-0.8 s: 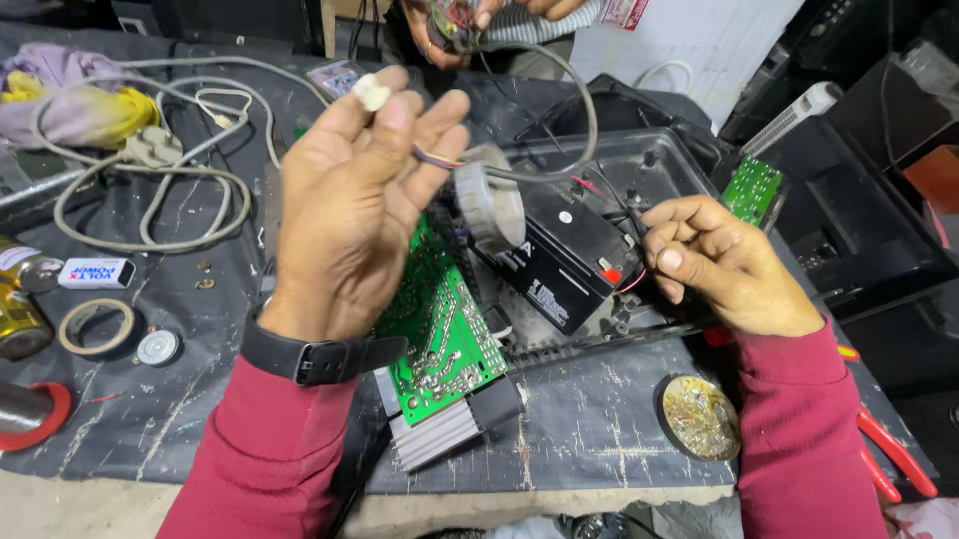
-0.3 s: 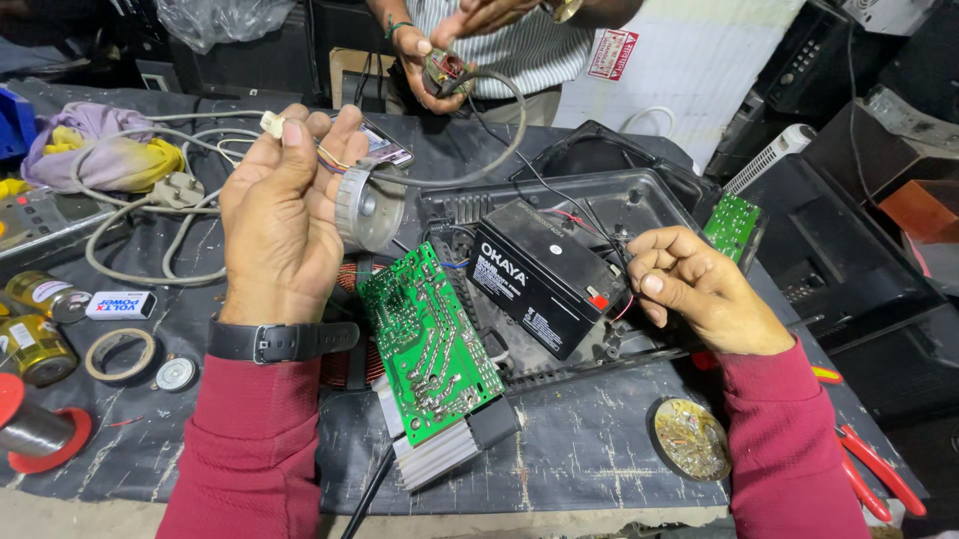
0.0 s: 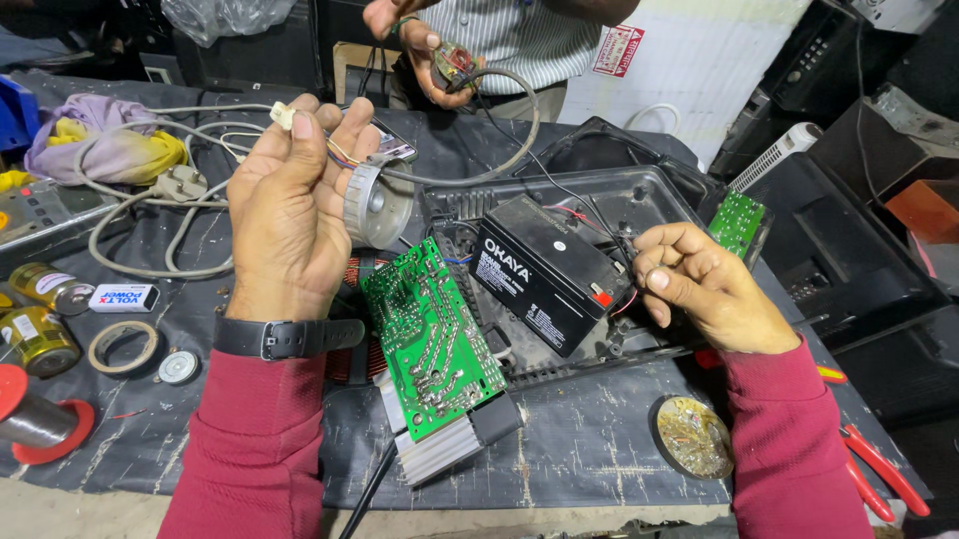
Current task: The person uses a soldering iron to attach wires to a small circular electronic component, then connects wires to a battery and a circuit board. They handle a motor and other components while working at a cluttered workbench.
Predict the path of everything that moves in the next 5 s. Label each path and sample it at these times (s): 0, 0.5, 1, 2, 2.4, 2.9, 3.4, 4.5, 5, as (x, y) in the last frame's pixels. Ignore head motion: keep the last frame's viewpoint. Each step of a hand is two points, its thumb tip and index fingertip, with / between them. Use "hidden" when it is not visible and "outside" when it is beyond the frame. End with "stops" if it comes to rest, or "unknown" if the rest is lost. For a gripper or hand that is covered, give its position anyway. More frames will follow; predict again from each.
grey cable with round cap and white connector: (378, 204) (383, 208) (388, 210) (387, 209) (387, 210) (385, 214) (382, 215) (379, 222) (377, 223)
right hand: (652, 275)/(639, 248) (657, 264)/(643, 252) (645, 282)/(633, 249) (670, 244)/(674, 217) (668, 246)/(674, 224) (653, 262)/(656, 235) (652, 260)/(649, 251) stops

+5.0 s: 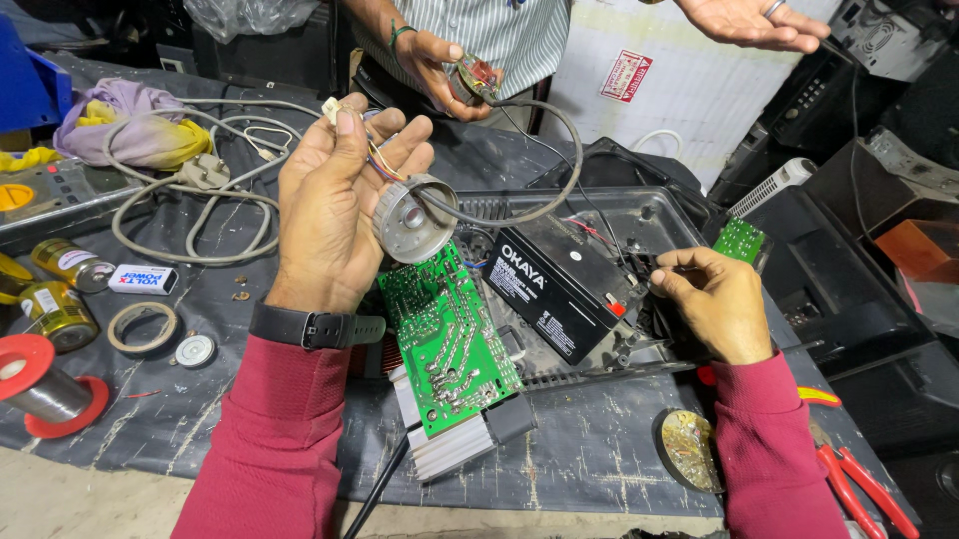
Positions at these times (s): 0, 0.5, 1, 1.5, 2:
grey cable with round cap and white connector: (414, 217) (415, 217) (411, 218) (403, 224) (391, 230)
left hand: (341, 111)/(362, 101) (344, 111)/(366, 104) (336, 115)/(364, 111) (355, 137)/(366, 147) (343, 135)/(364, 136)

